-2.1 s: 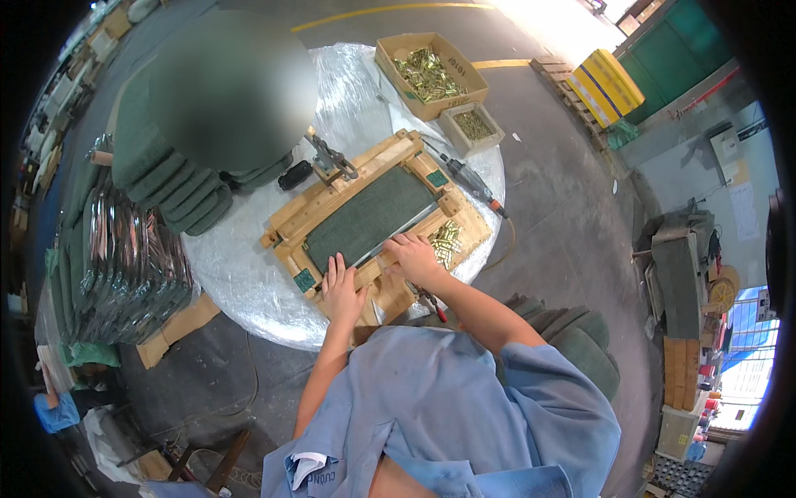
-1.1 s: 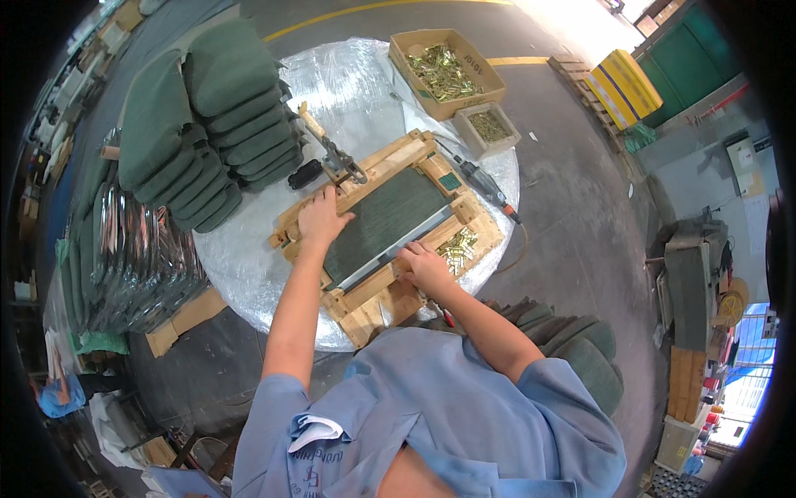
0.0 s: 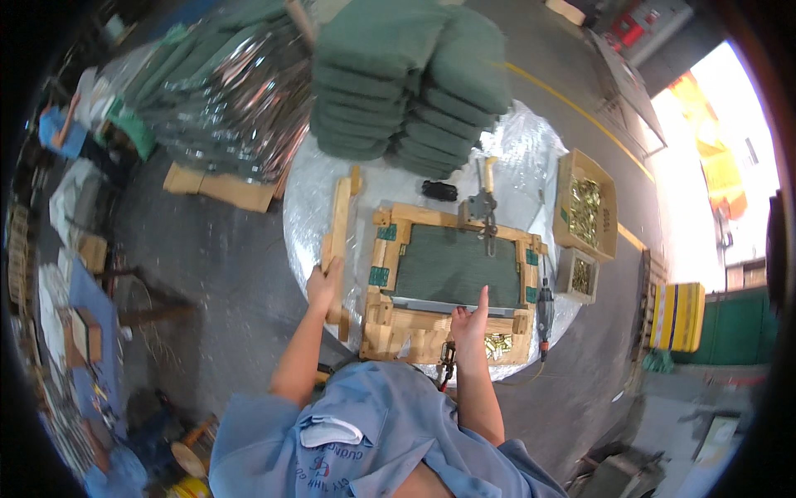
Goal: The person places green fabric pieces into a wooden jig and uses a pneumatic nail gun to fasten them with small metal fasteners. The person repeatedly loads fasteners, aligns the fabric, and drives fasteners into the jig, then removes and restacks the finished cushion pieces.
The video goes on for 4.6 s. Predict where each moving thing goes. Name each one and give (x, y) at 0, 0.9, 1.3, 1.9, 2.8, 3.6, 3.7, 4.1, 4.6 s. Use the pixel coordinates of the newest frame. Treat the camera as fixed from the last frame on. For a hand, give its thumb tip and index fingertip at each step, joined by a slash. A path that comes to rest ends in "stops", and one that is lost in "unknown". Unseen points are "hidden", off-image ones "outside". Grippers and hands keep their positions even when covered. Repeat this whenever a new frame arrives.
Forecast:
green fabric cushion: (458, 266) (460, 258) (484, 273) (491, 306) (556, 156) (526, 176) stops
green fabric cushion: (470, 60) (470, 60) (470, 60) (470, 60) (470, 60) (470, 60) (471, 61) (492, 43) (608, 140)
left hand: (338, 259)/(327, 271) (348, 262)/(323, 263) (392, 277)/(418, 252) (436, 283)/(431, 263) (439, 284)/(438, 274) (401, 284)/(391, 257) (401, 284)/(393, 256) (401, 277)/(398, 253) (413, 280)/(399, 250)
right hand: (487, 289)/(473, 298) (509, 280)/(495, 282) (514, 300)/(496, 286) (450, 377)/(429, 364) (557, 202)/(546, 198) (516, 119)/(499, 129) (504, 98)/(489, 114) (520, 58)/(525, 70) (697, 160)/(716, 135)

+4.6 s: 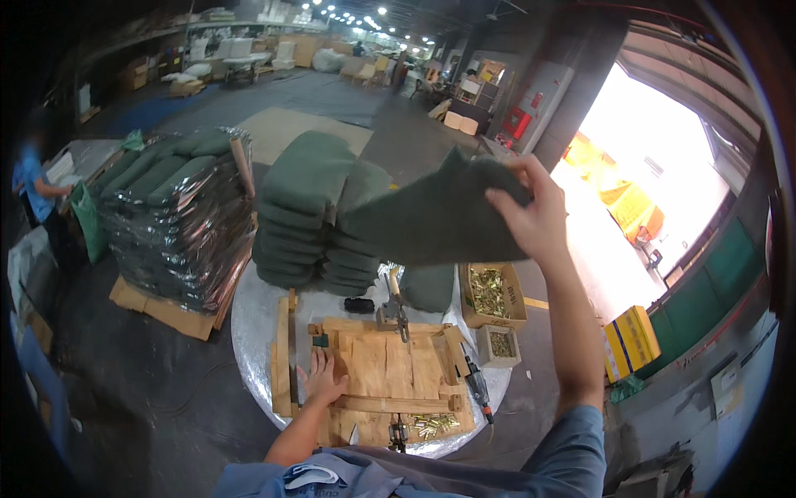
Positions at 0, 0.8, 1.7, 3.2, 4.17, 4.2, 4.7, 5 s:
green fabric cushion: (438, 214) (401, 386) (406, 396) (403, 354) (383, 364) stops
left hand: (343, 377)/(326, 355) (277, 386)/(303, 391) (333, 360)/(318, 349) (383, 377)/(366, 358) (426, 344)/(415, 336) stops
right hand: (488, 194)/(498, 172) (488, 398)/(458, 388) (434, 401)/(423, 401) (446, 376)/(442, 379) (444, 350)/(441, 361) (444, 350)/(441, 361) (442, 351)/(439, 362) (439, 349)/(438, 356)

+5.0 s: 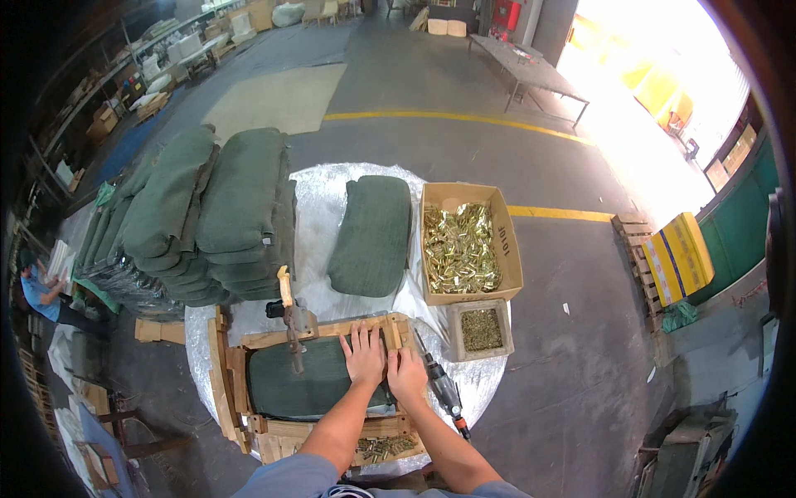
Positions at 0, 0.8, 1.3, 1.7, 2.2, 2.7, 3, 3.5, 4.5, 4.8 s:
hinged wooden jig flap: (396, 344) hidden hidden hidden hidden hidden hidden hidden (410, 356) (410, 356)
left hand: (380, 345)/(374, 328) (256, 369)/(236, 352) (270, 355)/(264, 342) (284, 362)/(279, 343) (281, 352)/(273, 329) (279, 348)/(277, 336) (276, 343)/(275, 332) (275, 340)/(275, 329) (314, 434)/(313, 416) (314, 428)/(312, 410)
right hand: (394, 353)/(398, 358) (358, 331)/(363, 314) (361, 332)/(363, 317) (369, 339)/(368, 322) (365, 331)/(365, 317) (368, 336)/(369, 320) (366, 333)/(366, 318) (366, 331)/(370, 317) (357, 486)/(367, 487) (340, 454)/(347, 456)

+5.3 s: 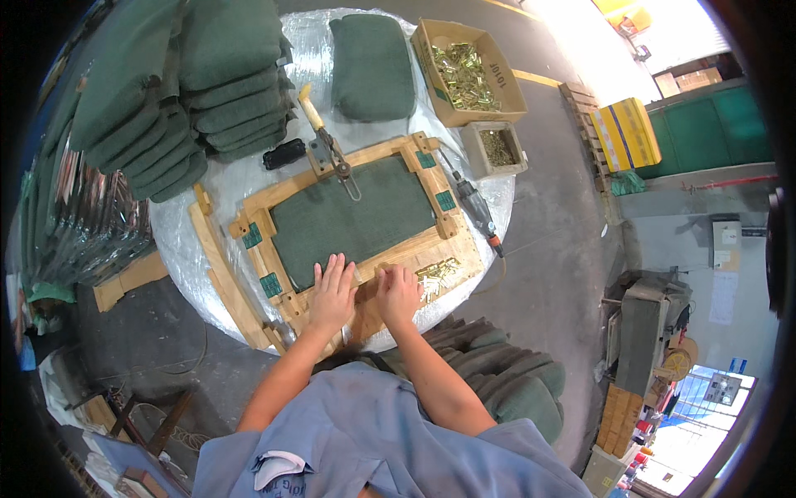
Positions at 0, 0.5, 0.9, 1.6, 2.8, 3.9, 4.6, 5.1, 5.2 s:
long wooden bar: (225, 274) (225, 274) (225, 274) (225, 274) (225, 274) (229, 279) (309, 249) (340, 181) (336, 183)
yellow-handled toggle clamp: (328, 148) (328, 148) (328, 148) (328, 148) (325, 124) (320, 132) (328, 141) stops
red-handled toggle clamp: (383, 289) (388, 297) (392, 302) stops
left hand: (354, 289)/(351, 263) (350, 277)/(342, 258) (302, 211)/(283, 190) (295, 195)/(283, 180) (289, 187)/(284, 182) (235, 338)/(211, 329) (263, 282)/(261, 256) (323, 192)/(316, 178) (322, 196)/(315, 183)
right hand: (382, 272)/(390, 271) (386, 265)/(395, 260) (435, 146)/(451, 142) (414, 142)/(436, 123) (283, 75)/(298, 84) (292, 83)/(307, 82) (290, 77)/(308, 77) stops

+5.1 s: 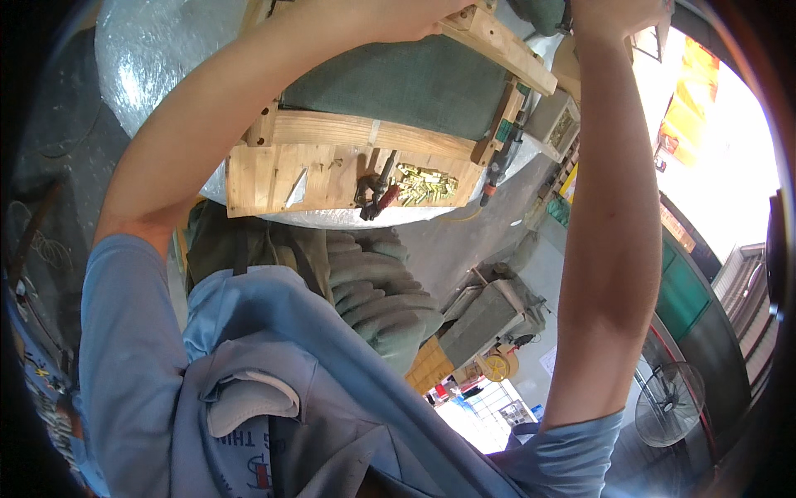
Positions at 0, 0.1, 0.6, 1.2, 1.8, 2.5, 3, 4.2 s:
long wooden bar: (460, 22) (454, 20) (471, 39) (461, 29) (450, 16) (444, 19) (443, 22) (421, 2)
yellow-handled toggle clamp: outside outside outside outside outside outside outside (476, 8)
left hand: (436, 15)/outside (433, 17)/outside (439, 31)/(445, 24) (430, 20)/(438, 12) (418, 8)/outside (415, 19)/outside (412, 27)/outside (414, 9)/outside

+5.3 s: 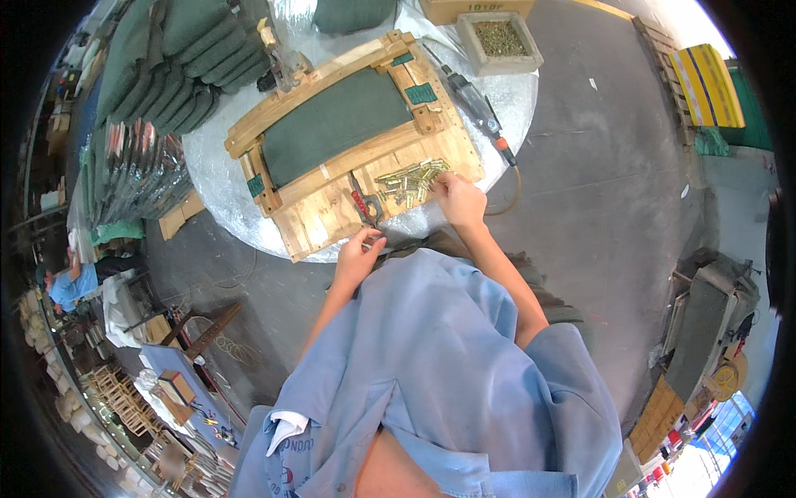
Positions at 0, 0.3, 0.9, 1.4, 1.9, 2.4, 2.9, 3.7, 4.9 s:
small brass bracket: hidden hidden hidden (434, 177) (411, 174) (392, 144) (398, 86) stops
small brass bracket: hidden hidden hidden hidden (393, 182) (381, 186) (350, 170) (307, 150) (259, 164)
left hand: (384, 242)/(378, 235) (375, 247)/(369, 242) (377, 238)/(372, 236) (385, 214)/(389, 220) (384, 172)/(407, 173) (374, 176)/(385, 171) (308, 169)/(320, 162) (315, 145)/(305, 148) (268, 161)/(257, 161)
right hand: (439, 186)/(442, 184) (440, 183)/(445, 184) (442, 183)/(449, 184) (435, 179)/(438, 178) (405, 181)/(406, 169) (392, 144)/(398, 144) (400, 85)/(407, 73) (399, 83)/(405, 74) (399, 88)/(403, 81)

